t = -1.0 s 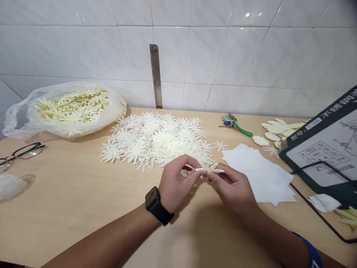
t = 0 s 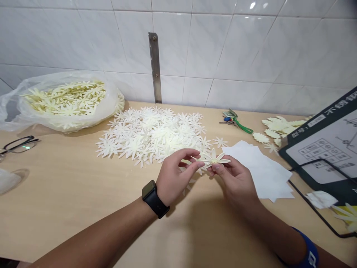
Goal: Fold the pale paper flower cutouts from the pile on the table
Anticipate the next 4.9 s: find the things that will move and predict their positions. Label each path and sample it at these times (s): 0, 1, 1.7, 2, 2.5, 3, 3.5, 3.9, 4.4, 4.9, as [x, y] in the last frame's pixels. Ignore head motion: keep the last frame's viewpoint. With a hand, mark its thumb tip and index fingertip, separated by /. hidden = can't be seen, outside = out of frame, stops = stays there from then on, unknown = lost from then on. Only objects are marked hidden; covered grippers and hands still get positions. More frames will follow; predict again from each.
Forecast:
stack of pale paper flower cutouts: [214, 160] [212, 160] [209, 163] [208, 165] [207, 170] [208, 170] [207, 173] [205, 172] [205, 166] [209, 160]
left hand: [202, 162]/[201, 157] [205, 167]/[211, 165] [206, 167]/[209, 165] [211, 169]/[209, 170] [211, 168]/[208, 175] [211, 170]/[211, 174] [210, 173]/[207, 177] [211, 166]/[205, 174] [204, 163]/[205, 168] [176, 138]/[170, 134]
right hand: [213, 163]/[212, 168] [210, 163]/[208, 162] [206, 167]/[204, 176] [206, 173]/[205, 182] [208, 175]/[207, 186] [208, 177]/[208, 187] [207, 179]/[205, 190] [206, 178]/[204, 188] [207, 172]/[206, 182] [212, 166]/[209, 177]

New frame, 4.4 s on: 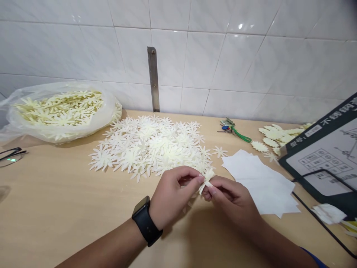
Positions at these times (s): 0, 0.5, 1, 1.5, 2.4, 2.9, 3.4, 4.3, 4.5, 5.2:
stack of pale paper flower cutouts: [206, 181] [210, 173] [209, 180] [205, 185] [204, 174] [205, 175] [206, 185] [204, 186] [205, 183] [204, 176]
left hand: [206, 178]/[206, 183] [175, 149]/[169, 145] [213, 188]/[209, 188] [207, 178]/[204, 187] [176, 151]/[172, 153] [198, 172]/[201, 174] [210, 185]/[207, 190] [210, 183]/[205, 187] [211, 185]/[207, 185] [182, 156]/[174, 157]
right hand: [209, 187]/[208, 198] [214, 180]/[211, 192] [209, 187]/[208, 198] [209, 191]/[206, 202] [210, 181]/[207, 191] [207, 184]/[205, 192] [207, 188]/[207, 201] [206, 192]/[205, 202] [206, 187]/[205, 197] [208, 184]/[205, 192]

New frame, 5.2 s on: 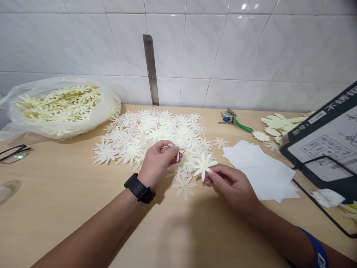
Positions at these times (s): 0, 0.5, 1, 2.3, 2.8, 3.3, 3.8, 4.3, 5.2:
stack of pale paper flower cutouts: [204, 165] [205, 163] [205, 174] [207, 168] [205, 173] [204, 173] [206, 166] stops
left hand: [182, 147]/[175, 148] [166, 137]/[166, 127] [207, 174]/[205, 178] [212, 174]/[208, 172] [205, 171]/[202, 174] [207, 175]/[201, 175] [170, 137]/[161, 129] [185, 151]/[188, 154] [173, 139]/[165, 132]
right hand: [208, 173]/[206, 181] [209, 172]/[206, 179] [206, 178]/[206, 188] [207, 173]/[206, 182] [207, 176]/[206, 186] [206, 175]/[207, 189] [212, 169]/[210, 181] [211, 167]/[209, 179] [211, 168]/[207, 178]

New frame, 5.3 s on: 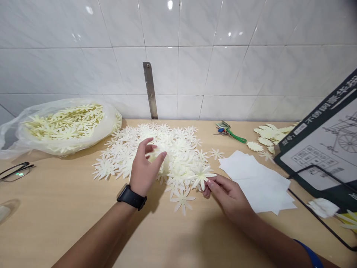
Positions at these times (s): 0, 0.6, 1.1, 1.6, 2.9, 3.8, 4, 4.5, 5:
stack of pale paper flower cutouts: [201, 176] [203, 176] [202, 189] [201, 178] [200, 182] [201, 186] [202, 187] [203, 189] [201, 174]
left hand: [165, 152]/[155, 140] [193, 180]/[201, 179] [205, 187]/[204, 189] [194, 170]/[191, 180] [198, 177]/[199, 185] [200, 182]/[199, 185] [205, 187]/[199, 188] [202, 188]/[200, 193] [157, 147]/[151, 144]
right hand: [207, 180]/[203, 190] [204, 183]/[201, 190] [200, 192]/[203, 201] [206, 183]/[203, 192] [204, 186]/[202, 196] [203, 187]/[203, 198] [204, 186]/[204, 199] [204, 186]/[204, 199] [208, 179]/[206, 190]

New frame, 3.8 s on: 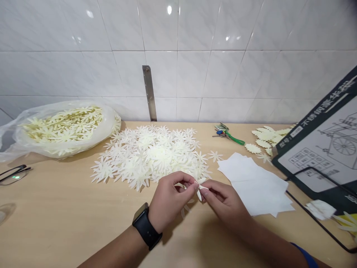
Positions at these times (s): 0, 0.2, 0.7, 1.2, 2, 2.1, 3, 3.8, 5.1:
stack of pale paper flower cutouts: [200, 188] [200, 190] [201, 192] [199, 177] [199, 185] [200, 186] [197, 178] [201, 189] [198, 179]
left hand: [198, 184]/[198, 187] [203, 189]/[197, 191] [201, 191]/[199, 195] [156, 149]/[150, 147] [198, 181]/[199, 189] [200, 184]/[202, 188] [170, 159]/[162, 147] [201, 187]/[202, 191] [168, 160]/[169, 154]
right hand: [201, 189]/[202, 201] [203, 189]/[202, 201] [202, 189]/[202, 202] [207, 182]/[204, 192] [202, 188]/[202, 200] [203, 187]/[203, 200] [204, 184]/[203, 193] [203, 191]/[202, 203] [205, 183]/[203, 193]

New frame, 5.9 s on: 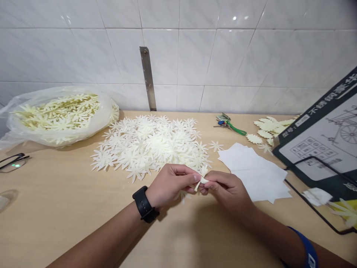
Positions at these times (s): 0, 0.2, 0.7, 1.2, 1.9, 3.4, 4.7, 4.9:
stack of pale paper flower cutouts: [202, 179] [200, 177] [202, 173] [200, 174] [198, 170] [201, 168] [203, 176] [200, 177]
left hand: [206, 177]/[203, 183] [203, 171]/[200, 179] [205, 177]/[202, 172] [200, 173]/[196, 176] [185, 155]/[182, 160] [167, 144]/[166, 145] [204, 178]/[204, 173] [198, 172]/[200, 177]
right hand: [204, 181]/[203, 194] [203, 179]/[201, 190] [204, 175]/[202, 183] [203, 176]/[203, 186] [202, 175]/[202, 186] [205, 171]/[203, 183] [205, 175]/[205, 187] [204, 175]/[203, 187]

